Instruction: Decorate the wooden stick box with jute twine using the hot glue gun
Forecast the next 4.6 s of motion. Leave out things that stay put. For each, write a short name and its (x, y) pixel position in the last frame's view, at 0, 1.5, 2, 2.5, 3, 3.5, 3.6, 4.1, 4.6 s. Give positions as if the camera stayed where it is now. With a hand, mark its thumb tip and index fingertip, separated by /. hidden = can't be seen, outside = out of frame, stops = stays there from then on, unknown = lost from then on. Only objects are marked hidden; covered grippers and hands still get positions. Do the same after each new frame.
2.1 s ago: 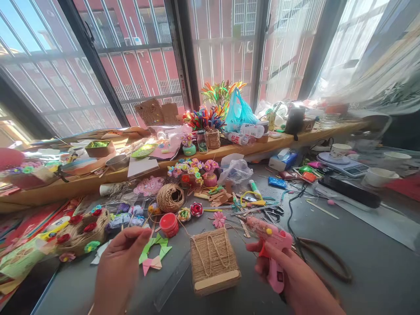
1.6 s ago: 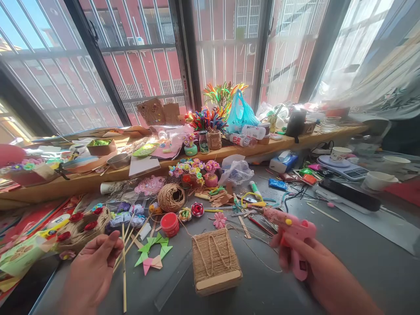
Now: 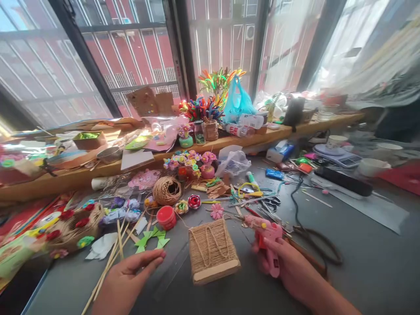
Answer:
left hand: (164, 258)/(160, 255) (171, 233)/(167, 236) (180, 232)/(170, 240) (216, 209)/(214, 212) (231, 217)/(224, 223) stops
right hand: (263, 235)/(258, 247) (260, 246)/(254, 251) (260, 243)/(253, 249) (259, 242)/(255, 254) (256, 244)/(254, 255) (254, 240)/(257, 256) (254, 240)/(258, 255) (258, 248)/(265, 263) (256, 247)/(265, 262)

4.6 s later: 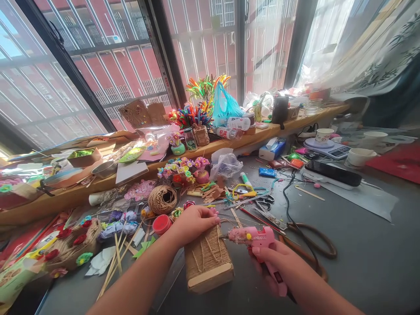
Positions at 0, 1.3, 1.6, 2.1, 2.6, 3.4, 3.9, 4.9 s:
pink hot glue gun: (259, 242) (263, 248) (263, 250) (263, 250) (263, 252) (272, 248) stops
twine-wrapped wooden stick box: (207, 259) (208, 259) (208, 259) (207, 258) (208, 258) (212, 251) (213, 250) (214, 246)
left hand: (221, 221)/(217, 229) (222, 221)/(217, 228) (222, 221)/(217, 228) (222, 221)/(217, 228) (221, 221)/(217, 229) (216, 274)/(219, 262) (214, 273)/(219, 266) (215, 265)/(220, 265)
right hand: (246, 248)/(256, 262) (256, 261)/(270, 272) (257, 264)/(270, 273) (258, 266)/(260, 269) (257, 269)/(245, 257) (261, 252)/(263, 274) (261, 249)/(262, 269) (262, 247)/(262, 266)

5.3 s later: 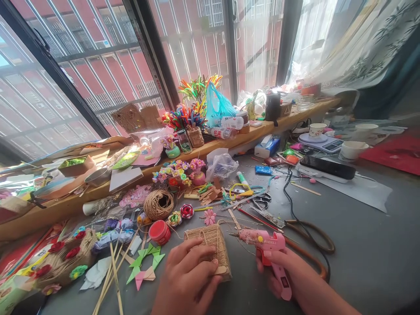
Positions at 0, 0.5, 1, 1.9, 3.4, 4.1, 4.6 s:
pink hot glue gun: (269, 245) (259, 232) (253, 236) (253, 232) hidden (305, 210) (285, 205)
twine-wrapped wooden stick box: (211, 249) (210, 248) (210, 250) (212, 250) (205, 258) (206, 251) (206, 252)
left hand: (210, 271)/(216, 271) (211, 271)/(213, 277) (210, 267)/(212, 274) (213, 254)/(211, 251) (153, 254)/(148, 280) (197, 279)/(207, 226) (187, 275)/(188, 234)
right hand: (260, 248)/(260, 263) (246, 235)/(239, 226) (242, 238)/(232, 230) (242, 235)/(232, 233) unknown

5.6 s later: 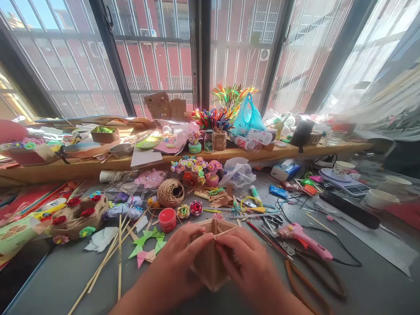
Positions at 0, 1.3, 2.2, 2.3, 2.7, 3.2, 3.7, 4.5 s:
pink hot glue gun: (300, 236) (300, 236) (300, 236) (300, 236) (304, 233) (317, 245) (292, 251) (283, 255)
twine-wrapped wooden stick box: (213, 255) (217, 247) (226, 253) (224, 252) (224, 251) (228, 252) stops
left hand: (194, 268)/(213, 239) (198, 268)/(208, 231) (206, 265)/(220, 238) (204, 263)/(219, 236) (203, 259)/(215, 234) (207, 263)/(223, 235) (214, 268)/(227, 232) (215, 269)/(227, 230)
right hand: (223, 248)/(213, 246) (235, 210)/(230, 208) (321, 246)/(326, 243) (320, 248)/(324, 245) (302, 238)/(301, 236) (312, 245)/(304, 247) (272, 258)/(259, 253) (267, 262)/(254, 257)

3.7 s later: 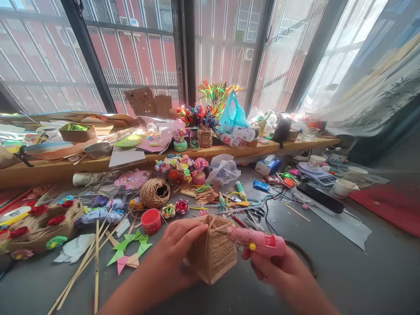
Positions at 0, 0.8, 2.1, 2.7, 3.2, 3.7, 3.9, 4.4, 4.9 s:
pink hot glue gun: (261, 243) (253, 247) (256, 249) (257, 248) (274, 235) (284, 223) (289, 227) stops
right hand: (250, 251)/(240, 247) (245, 255)/(236, 251) (247, 258)/(237, 252) (247, 254)/(236, 244) (271, 244)/(268, 232) (281, 229)/(285, 230) (274, 216)/(274, 213) (221, 226)/(217, 234) (228, 244)/(222, 244)

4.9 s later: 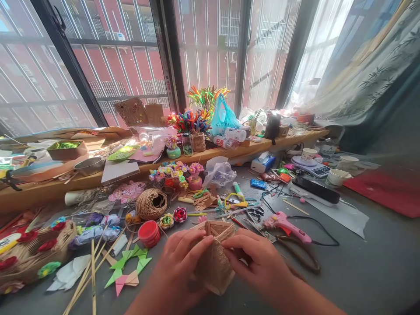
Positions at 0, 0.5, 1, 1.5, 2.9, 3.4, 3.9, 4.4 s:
left hand: (203, 273)/(213, 241) (203, 272)/(210, 241) (205, 270)/(212, 242) (202, 268)/(210, 240) (197, 270)/(201, 239) (201, 268)/(210, 243) (200, 272)/(207, 246) (202, 273)/(195, 227)
right hand: (228, 250)/(221, 252) (226, 256)/(216, 250) (227, 258)/(213, 245) (226, 260)/(210, 240) (226, 262)/(223, 255) (222, 263)/(209, 237) (234, 244)/(231, 236) (250, 227)/(246, 228)

